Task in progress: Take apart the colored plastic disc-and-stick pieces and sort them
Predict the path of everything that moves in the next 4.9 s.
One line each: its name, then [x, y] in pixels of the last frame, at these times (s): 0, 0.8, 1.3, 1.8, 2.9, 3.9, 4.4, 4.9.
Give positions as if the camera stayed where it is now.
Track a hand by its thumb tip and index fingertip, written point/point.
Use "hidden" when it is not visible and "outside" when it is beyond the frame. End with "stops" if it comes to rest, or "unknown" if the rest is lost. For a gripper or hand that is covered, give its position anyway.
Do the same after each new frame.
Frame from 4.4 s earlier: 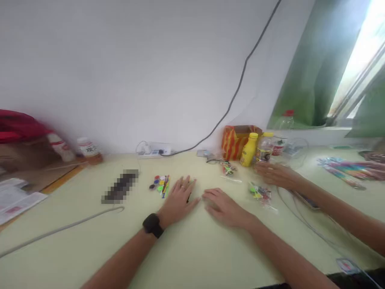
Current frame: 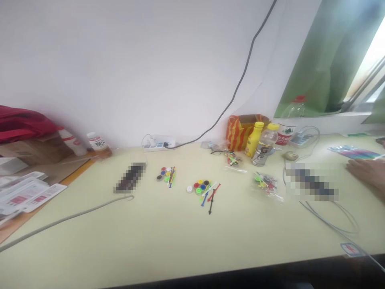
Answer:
red plastic disc: [196, 185] [196, 185] [196, 185] [196, 185] [193, 189] [197, 194] [197, 190] [195, 185]
red plastic arrow stick: [215, 192] [215, 192] [215, 192] [215, 192] [209, 189] [213, 182] [205, 183] [209, 182]

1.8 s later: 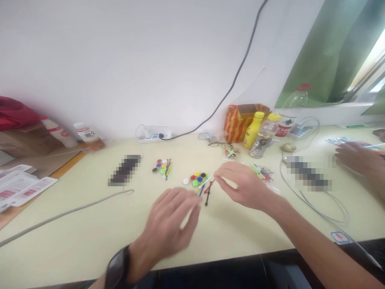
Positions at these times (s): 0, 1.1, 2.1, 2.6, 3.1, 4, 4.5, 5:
red plastic disc: [193, 177] [190, 179] [194, 183] [194, 180] [192, 176] [200, 174] [199, 175] [199, 172]
red plastic arrow stick: [209, 187] [206, 180] [209, 172] [201, 173] [207, 173] [201, 172] [198, 175] [199, 172]
left hand: [191, 209]/[195, 200] [192, 175]/[193, 172] [194, 177]/[195, 177] [195, 178]/[196, 178] [196, 177]/[196, 174] [204, 177]/[205, 171] [203, 177]/[204, 174] [198, 172]/[201, 168]
right hand: [223, 179]/[219, 181] [215, 181]/[209, 183] [214, 174]/[208, 175] [210, 178]/[204, 176] [215, 174]/[211, 174] [206, 172]/[205, 171] [206, 174]/[205, 174] [209, 170]/[207, 166]

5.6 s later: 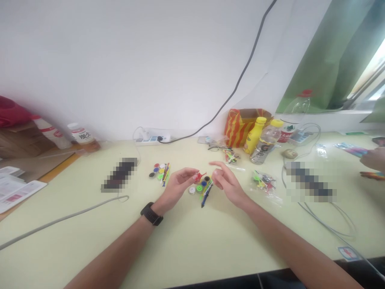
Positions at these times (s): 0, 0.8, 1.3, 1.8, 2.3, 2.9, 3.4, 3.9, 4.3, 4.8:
red plastic disc: [199, 176] [203, 182] [190, 174] [189, 170] stops
red plastic arrow stick: [200, 177] [204, 183] [194, 175] [187, 168] stops
white plastic disc: [192, 189] [192, 189] [192, 189] [192, 189] [192, 188] [195, 180] [198, 182] stops
white plastic arrow stick: hidden hidden hidden hidden [204, 182] [202, 180] [196, 184] stops
left hand: [197, 178]/[199, 173] [203, 184]/[205, 180] [192, 178]/[189, 178] [191, 179]/[195, 176] [190, 190]/[193, 190] [200, 183]/[199, 178] [204, 185]/[205, 183] [204, 186]/[205, 184] [204, 186]/[202, 184] [203, 186]/[203, 183]
right hand: [216, 171]/[212, 179] [206, 182]/[208, 180] [211, 185]/[207, 186] [213, 187]/[209, 189] [212, 183]/[212, 185] [209, 178]/[208, 178] [206, 183]/[204, 182] [206, 185]/[203, 184] [206, 185]/[205, 184] [207, 186]/[206, 189]

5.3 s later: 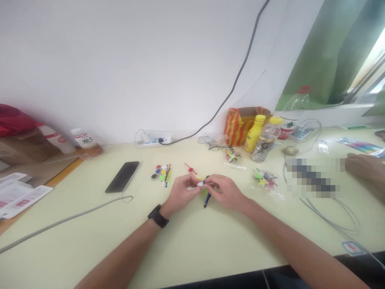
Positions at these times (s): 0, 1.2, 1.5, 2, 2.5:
white plastic disc: [200, 185] [199, 176] stops
white plastic arrow stick: [201, 185] [199, 177] [200, 177] stops
left hand: [206, 187]/[203, 186] [199, 178]/[199, 175] [201, 180]/[199, 176] [204, 183]/[203, 177] [204, 184]/[199, 182]
right hand: [207, 187]/[206, 188] [214, 171]/[209, 182] [212, 175]/[213, 180] [209, 176]/[207, 172] [205, 181]/[202, 177]

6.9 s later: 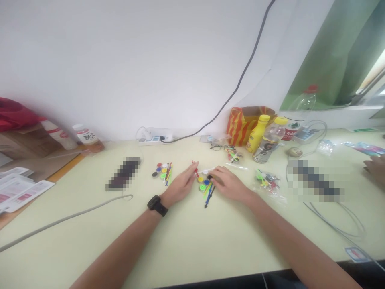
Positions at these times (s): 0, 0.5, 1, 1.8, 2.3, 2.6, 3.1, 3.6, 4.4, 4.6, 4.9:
black plastic disc: hidden [211, 184] [210, 189] [208, 197] [207, 200] [203, 188] [202, 181] [203, 183] [203, 184] [204, 182] [201, 178]
black plastic arrow stick: [208, 200] [208, 200] [208, 200] [211, 212] [212, 190] [211, 178] [200, 184] [201, 185] [202, 189] [203, 191] [203, 183]
blue plastic disc: [206, 182] [205, 188] [203, 191] [201, 199] [198, 210] stops
green plastic disc: [202, 187] [201, 191] [199, 194] [195, 199] [194, 200] stops
yellow plastic disc: [201, 179] hidden hidden [201, 194] [200, 198] stops
left hand: [196, 176]/[200, 163] [207, 188]/[212, 181] [208, 194]/[214, 189] [209, 201]/[212, 199] [209, 204]/[207, 200] [208, 192]/[205, 188] [206, 187]/[206, 177] [205, 187]/[205, 183] [204, 189]/[204, 187] [204, 188]/[205, 182] [200, 183]/[201, 177]
right hand: [213, 180]/[207, 177] [215, 187]/[206, 185] unknown

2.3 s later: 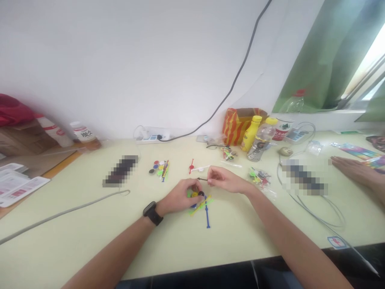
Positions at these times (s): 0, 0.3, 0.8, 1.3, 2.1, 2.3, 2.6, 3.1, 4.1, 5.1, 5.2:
black plastic disc: [202, 194] [198, 183] [197, 176] [198, 178] [197, 179] [199, 177] [197, 173] [197, 175] stops
black plastic arrow stick: [205, 180] [204, 169] [194, 174] [195, 176] [195, 179] [196, 181] [197, 174] stops
left hand: [203, 197]/[202, 195] [202, 186]/[200, 183] [201, 181]/[201, 172] [200, 182]/[200, 178] [199, 184]/[198, 182] [198, 182]/[199, 177] [195, 177]/[196, 173] [196, 178]/[196, 174] [197, 178]/[196, 175] stops
right hand: [208, 182]/[211, 182] [207, 174]/[211, 173] [203, 174]/[199, 172] [203, 177]/[199, 174] [202, 176]/[200, 172] [204, 172]/[203, 167] [206, 170]/[202, 165] [203, 172]/[203, 172] [201, 175]/[202, 170] stops

